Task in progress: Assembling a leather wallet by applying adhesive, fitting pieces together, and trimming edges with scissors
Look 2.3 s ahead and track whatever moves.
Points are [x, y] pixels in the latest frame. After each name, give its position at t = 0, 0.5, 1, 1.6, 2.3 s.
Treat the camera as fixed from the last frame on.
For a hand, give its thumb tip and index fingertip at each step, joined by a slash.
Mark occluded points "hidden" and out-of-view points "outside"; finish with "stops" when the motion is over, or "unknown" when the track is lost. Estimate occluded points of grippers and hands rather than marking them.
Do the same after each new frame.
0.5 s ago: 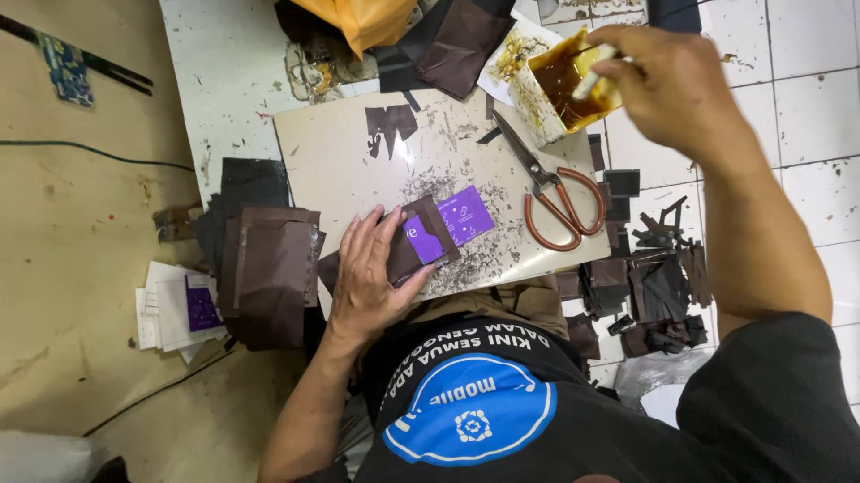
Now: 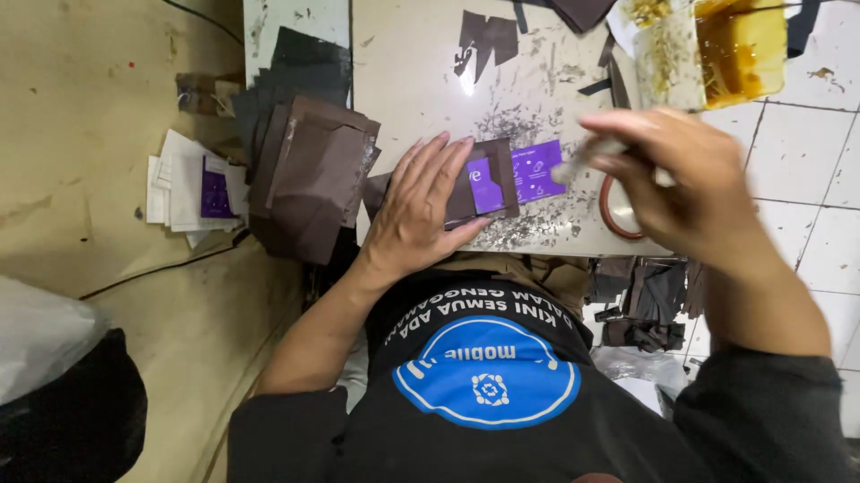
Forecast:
small glue applicator stick: [580, 160] [513, 138] [516, 175] [501, 150] [517, 186]
right hand: [594, 160]/[584, 122] [518, 133]/[511, 114] [522, 176]/[512, 153] [503, 144]/[500, 129] [523, 180]/[514, 166]

